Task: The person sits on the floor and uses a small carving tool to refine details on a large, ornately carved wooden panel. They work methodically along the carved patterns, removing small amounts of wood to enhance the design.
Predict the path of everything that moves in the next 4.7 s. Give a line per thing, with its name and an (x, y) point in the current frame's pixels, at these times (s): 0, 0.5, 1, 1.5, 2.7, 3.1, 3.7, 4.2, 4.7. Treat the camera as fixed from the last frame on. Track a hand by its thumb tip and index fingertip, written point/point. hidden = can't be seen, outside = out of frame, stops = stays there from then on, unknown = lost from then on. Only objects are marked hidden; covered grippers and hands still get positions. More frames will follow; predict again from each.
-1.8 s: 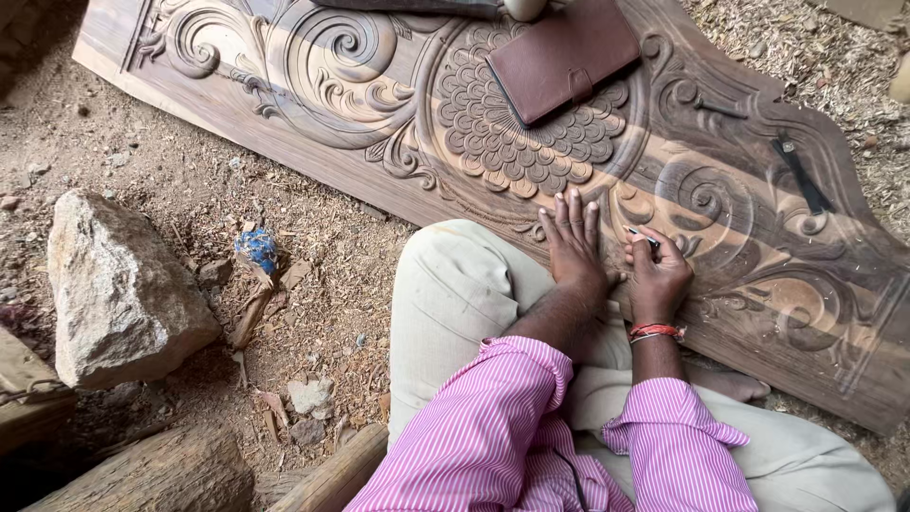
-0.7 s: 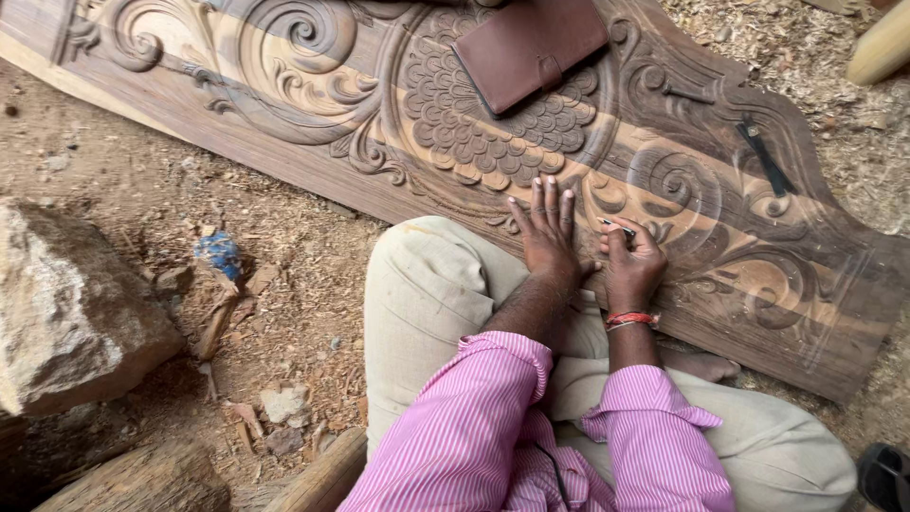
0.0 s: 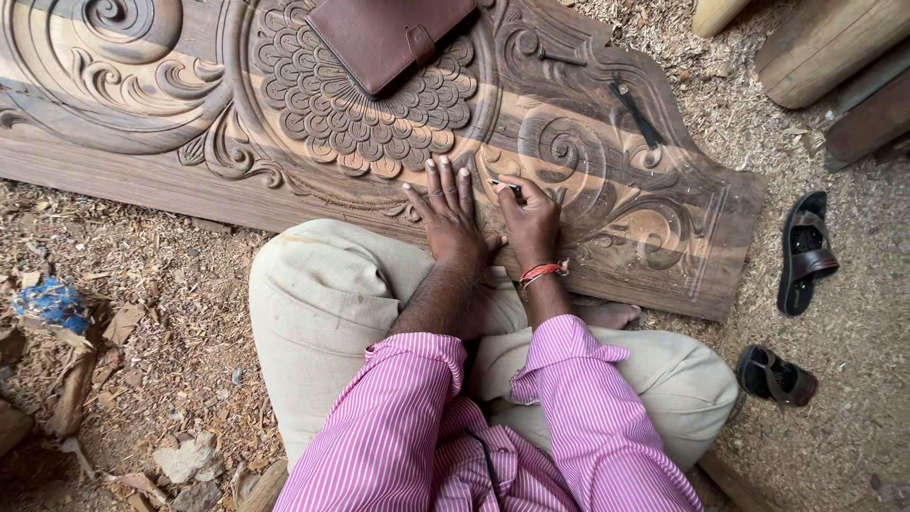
small metal carving tool: (508, 186) (509, 197) (519, 209) (538, 218) (554, 210) (547, 213) (526, 194) (545, 200) (550, 198)
left hand: (502, 235)/(463, 166) (477, 221)/(466, 169) (499, 230)/(463, 168) (504, 235)/(464, 167) (506, 237)/(464, 169) unknown
right hand: (501, 190)/(503, 178) (504, 194)/(506, 185) (514, 207)/(517, 201) (535, 216)/(534, 209) (549, 206)/(548, 199) (548, 207)/(544, 202) (520, 195)/(520, 190) (540, 199)/(539, 194) (544, 196)/(543, 192)

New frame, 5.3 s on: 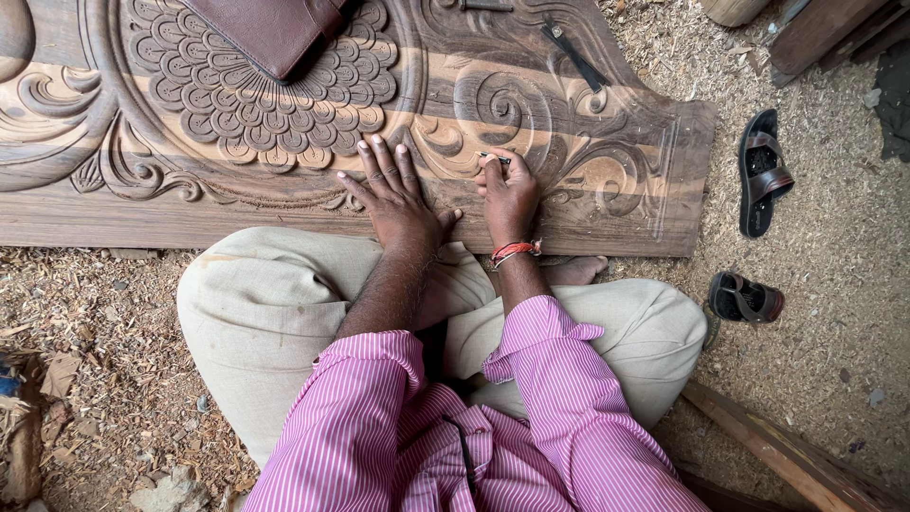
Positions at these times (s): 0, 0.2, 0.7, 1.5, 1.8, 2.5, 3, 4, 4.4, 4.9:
small metal carving tool: (495, 158) (496, 158) (496, 158) (499, 161) (509, 166) (489, 159) (473, 160) (494, 160) (497, 158) (483, 165)
right hand: (490, 156)/(487, 152) (494, 155)/(488, 151) (497, 156)/(493, 150) (492, 161)/(497, 159) (500, 161)/(502, 159) (486, 154)/(482, 157) (467, 153)/(465, 160) (488, 152)/(484, 161) (493, 149)/(488, 158) (480, 158)/(477, 165)

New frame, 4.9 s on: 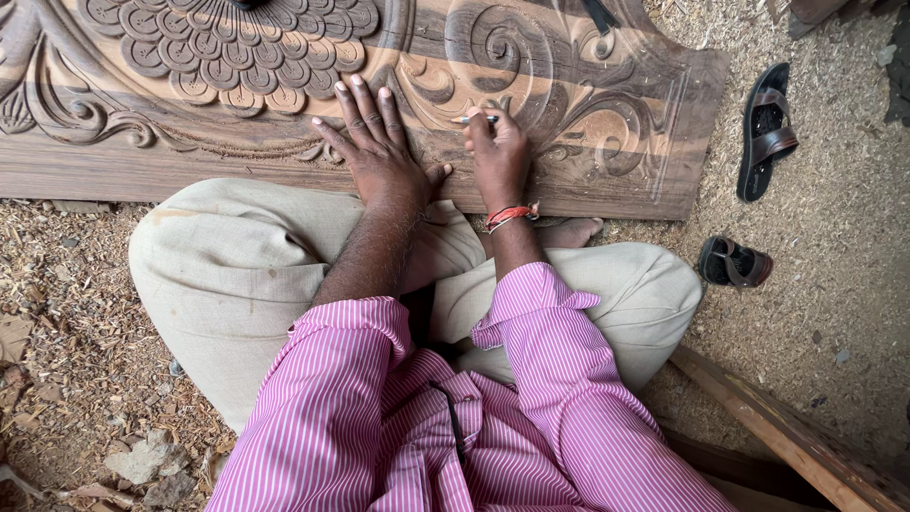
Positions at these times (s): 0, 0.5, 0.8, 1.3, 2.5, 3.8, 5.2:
small metal carving tool: (479, 118) (468, 118) (475, 119) (491, 120) (445, 80) (467, 75) (491, 85)
left hand: (447, 165)/(381, 85) (448, 165)/(384, 86) (447, 165)/(383, 85) (451, 163)/(384, 86) (448, 167)/(386, 86) (452, 166)/(390, 86) (473, 166)/(394, 79)
right hand: (475, 109)/(472, 118) (462, 108)/(460, 116) (470, 109)/(468, 120) (485, 109)/(480, 122) (439, 79)/(433, 72) (459, 72)/(463, 67) (482, 88)/(478, 85)

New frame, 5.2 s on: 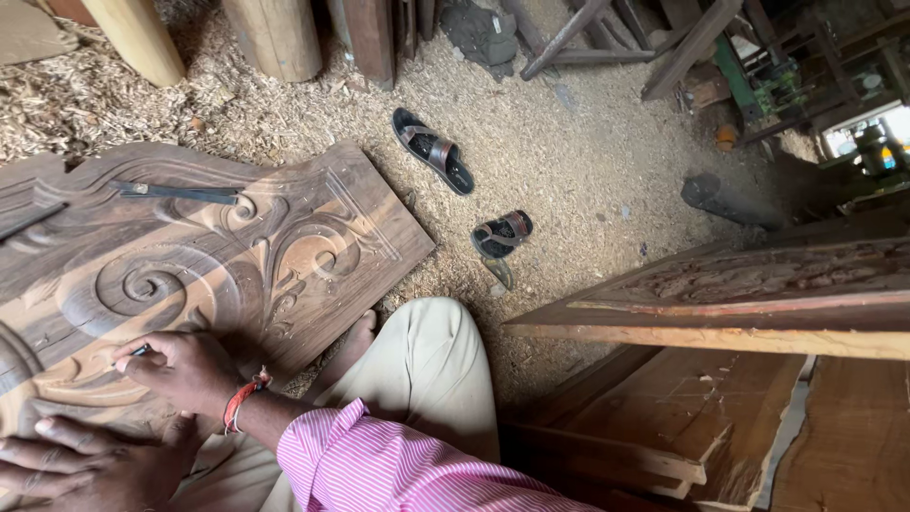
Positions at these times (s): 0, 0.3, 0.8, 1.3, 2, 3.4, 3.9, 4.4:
small metal carving tool: (132, 354) (130, 341) (125, 339) (149, 326) (110, 332) (98, 329) (116, 318) (106, 332)
left hand: (193, 412)/(32, 427) (180, 411)/(33, 432) (178, 410)/(32, 432) (192, 408)/(62, 394) (167, 419)/(27, 424) (154, 418)/(10, 426) stops
right hand: (120, 368)/(121, 363) (114, 355)/(119, 353) (114, 355)/(119, 352) (146, 331)/(144, 328) (94, 346)/(94, 340) (91, 335)/(90, 331) (106, 328)/(104, 325) (99, 337)/(95, 334)

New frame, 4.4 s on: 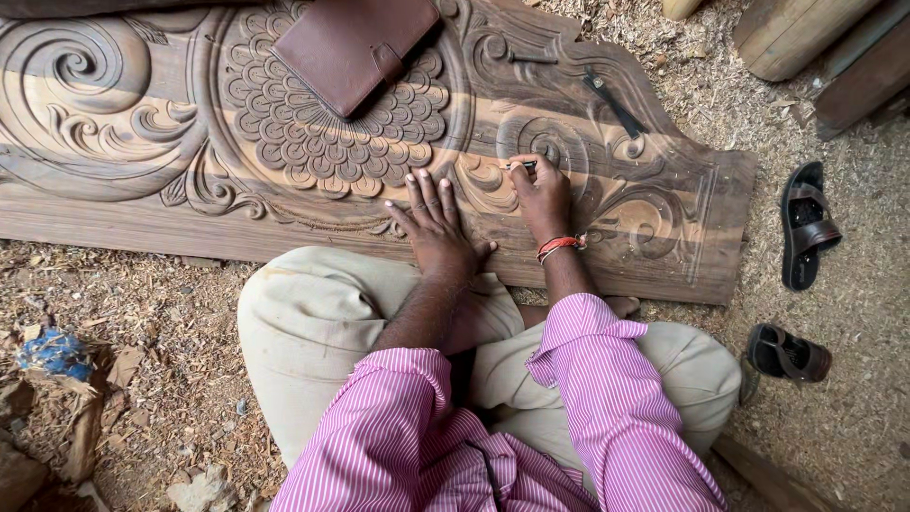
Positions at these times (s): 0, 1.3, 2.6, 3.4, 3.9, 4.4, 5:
small metal carving tool: (519, 165) (509, 193) (517, 188) (496, 174) (491, 173) (508, 175) (505, 182)
right hand: (515, 165)/(513, 161) (504, 192)/(502, 184) (518, 186)/(515, 184) (491, 175)/(489, 171) (488, 174)/(486, 172) (504, 173)/(505, 172) (504, 182)/(500, 178)

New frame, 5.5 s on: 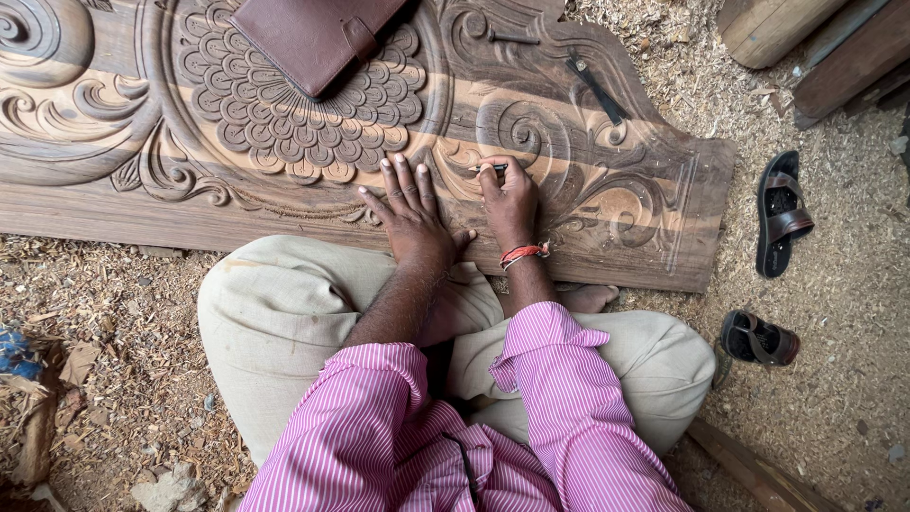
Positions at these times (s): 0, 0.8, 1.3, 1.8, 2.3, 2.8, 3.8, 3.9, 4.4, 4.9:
small metal carving tool: (489, 168) (484, 150) (465, 135) (477, 134) (486, 129) (486, 135) (489, 137) (489, 135) (497, 133) (487, 133)
left hand: (471, 233)/(421, 163) (472, 231)/(420, 162) (469, 229)/(420, 162) (471, 227)/(420, 159) (476, 223)/(430, 152) (480, 226)/(432, 159) (478, 224)/(430, 157) (475, 222)/(430, 157) (477, 217)/(446, 150) (476, 216)/(450, 142)
right hand: (486, 167)/(481, 164) (480, 151)/(477, 143) (460, 135)/(458, 129) (472, 135)/(467, 131) (481, 132)/(478, 126) (483, 131)/(478, 131) (485, 130)/(480, 133) (487, 129)/(481, 131) (495, 133)/(491, 124) (481, 132)/(480, 126)

